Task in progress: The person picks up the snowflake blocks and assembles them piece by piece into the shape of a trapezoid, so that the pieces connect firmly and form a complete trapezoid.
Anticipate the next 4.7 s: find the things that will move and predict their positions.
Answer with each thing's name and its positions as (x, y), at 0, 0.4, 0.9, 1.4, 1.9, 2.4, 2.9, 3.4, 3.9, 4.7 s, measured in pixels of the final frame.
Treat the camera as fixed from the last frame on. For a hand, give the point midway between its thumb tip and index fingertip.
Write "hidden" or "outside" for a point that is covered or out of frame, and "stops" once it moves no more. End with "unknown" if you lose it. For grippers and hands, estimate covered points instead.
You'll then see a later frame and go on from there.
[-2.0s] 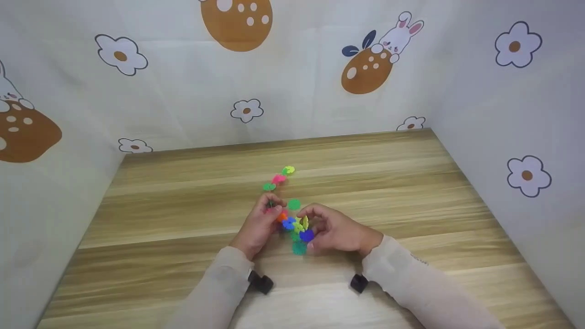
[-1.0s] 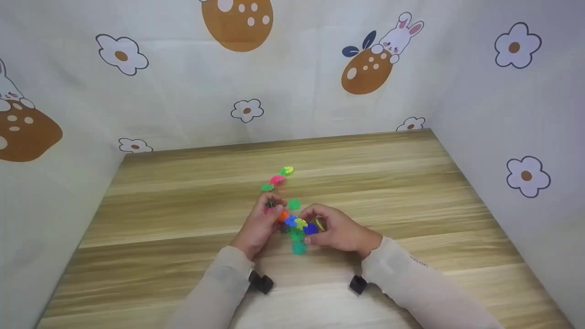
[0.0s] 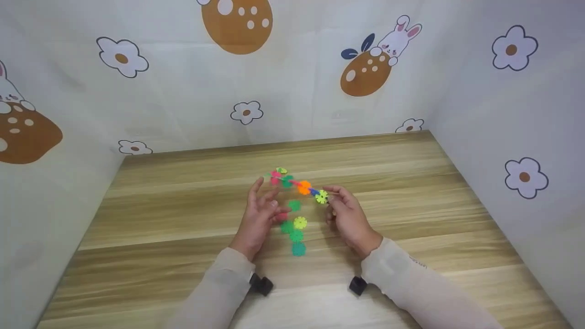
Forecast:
multicolored snowflake block chain: (296, 184) (306, 168) (306, 179) (307, 184) (305, 179) (304, 179) (307, 181) (305, 185) (299, 186) (298, 187)
yellow snowflake block: (322, 196) (341, 208) (338, 215) (337, 225) (333, 220) (328, 221) (315, 217) (307, 212) (309, 211) (311, 215)
left hand: (266, 192) (273, 196) (292, 213) (308, 227) (323, 225) (322, 226) (308, 223) (301, 213) (303, 211) (302, 217)
right hand: (324, 195) (335, 193) (332, 200) (328, 210) (326, 205) (323, 205) (326, 210) (318, 216) (315, 219) (317, 222)

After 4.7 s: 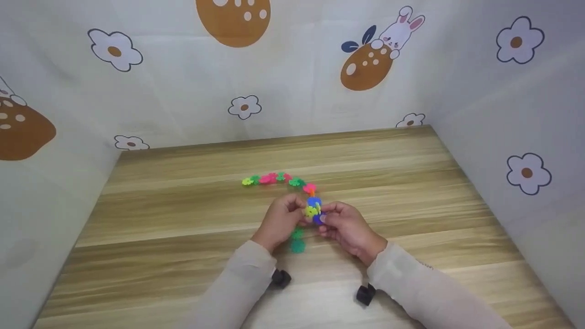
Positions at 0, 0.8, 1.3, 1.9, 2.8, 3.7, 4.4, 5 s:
multicolored snowflake block chain: (297, 183) (288, 190) (297, 187) (296, 189) (294, 189) (290, 193) (285, 193) (292, 191)
teal snowflake block: (297, 246) (297, 246) (297, 246) (300, 247) hidden (305, 216) stops
left hand: (301, 214) (303, 217) (289, 203) (299, 248) (299, 228) (299, 213) (299, 215) (294, 209)
right hand: (317, 218) (317, 216) (323, 208) (324, 208) (322, 212) (318, 219) stops

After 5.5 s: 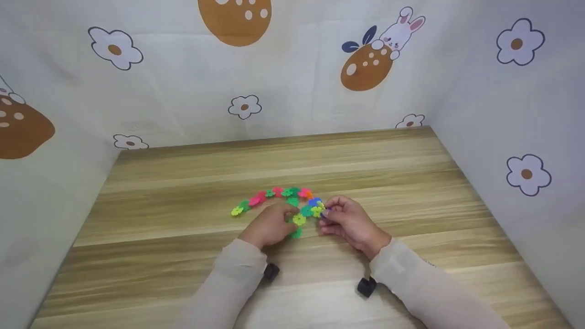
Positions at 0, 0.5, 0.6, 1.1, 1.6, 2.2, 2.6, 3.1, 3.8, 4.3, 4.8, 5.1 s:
yellow snowflake block: (299, 219) (301, 231) (302, 233) (301, 235) (294, 212) stops
green snowflake block: (297, 233) (293, 244) (293, 246) stops
left hand: (295, 222) (297, 233) (298, 236) (295, 237) (288, 212) (288, 211) (289, 213) (289, 215) (290, 214) (287, 225) (284, 227) (285, 230)

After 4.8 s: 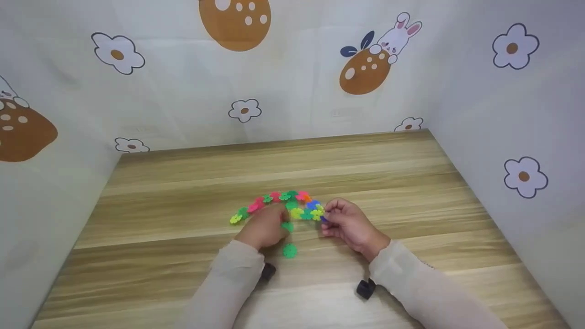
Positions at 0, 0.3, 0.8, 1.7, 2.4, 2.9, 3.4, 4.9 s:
green snowflake block: (288, 227) (289, 228) (281, 207) (289, 212) (289, 215) stops
left hand: (284, 230) (285, 232) (280, 210) (283, 208) stops

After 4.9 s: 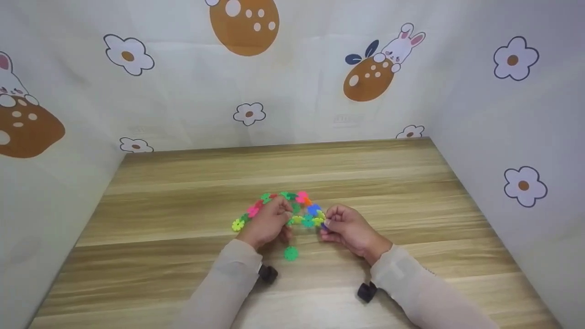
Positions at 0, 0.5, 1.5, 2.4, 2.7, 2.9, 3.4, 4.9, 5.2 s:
yellow snowflake block: (317, 220) (318, 219) (323, 213) stops
yellow snowflake block: (297, 219) (297, 218) (305, 212) stops
green snowflake block: (291, 254) (291, 254) (292, 253) (292, 247) (282, 219) (279, 209) (286, 210) stops
left hand: (288, 214) (288, 213) (287, 252) (286, 252) (280, 226) (279, 215) stops
right hand: (322, 224) (322, 222) (328, 212) (329, 212) (329, 212) (329, 212) (328, 213) (326, 215) (323, 214)

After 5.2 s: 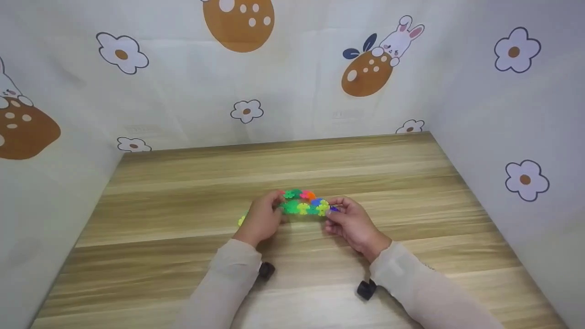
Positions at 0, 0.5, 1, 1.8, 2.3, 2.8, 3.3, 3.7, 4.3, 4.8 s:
multicolored snowflake block chain: (292, 194) (296, 190) (297, 189) (298, 190) (298, 190) (298, 190) (298, 190) (298, 190) (302, 185) (310, 182)
yellow snowflake block: (323, 209) (327, 203) (327, 203) (330, 203) (329, 203) (331, 202) (330, 202) (330, 204) (332, 201) (335, 199)
teal snowflake block: (313, 210) (317, 206) (317, 206) (321, 206) (320, 207) (322, 206) (320, 206) (320, 207) (322, 204) (326, 198)
yellow snowflake block: (303, 208) (307, 205) (307, 205) (311, 206) (310, 207) (312, 206) (310, 206) (310, 206) (312, 201) (317, 196)
green snowflake block: (286, 207) (290, 208) (290, 207) (293, 209) (292, 209) (294, 209) (292, 208) (292, 209) (294, 204) (299, 195)
green snowflake block: (294, 210) (298, 208) (298, 207) (302, 209) (301, 209) (303, 209) (301, 208) (302, 209) (303, 203) (308, 197)
pink snowflake block: hidden (281, 212) (282, 221) (283, 214) (282, 211) (283, 211) (283, 210) (282, 211) (283, 202) (289, 194)
right hand: (322, 211) (328, 205) (329, 205) (332, 205) (332, 205) (333, 204) (333, 205) (329, 207) (333, 204) (337, 201)

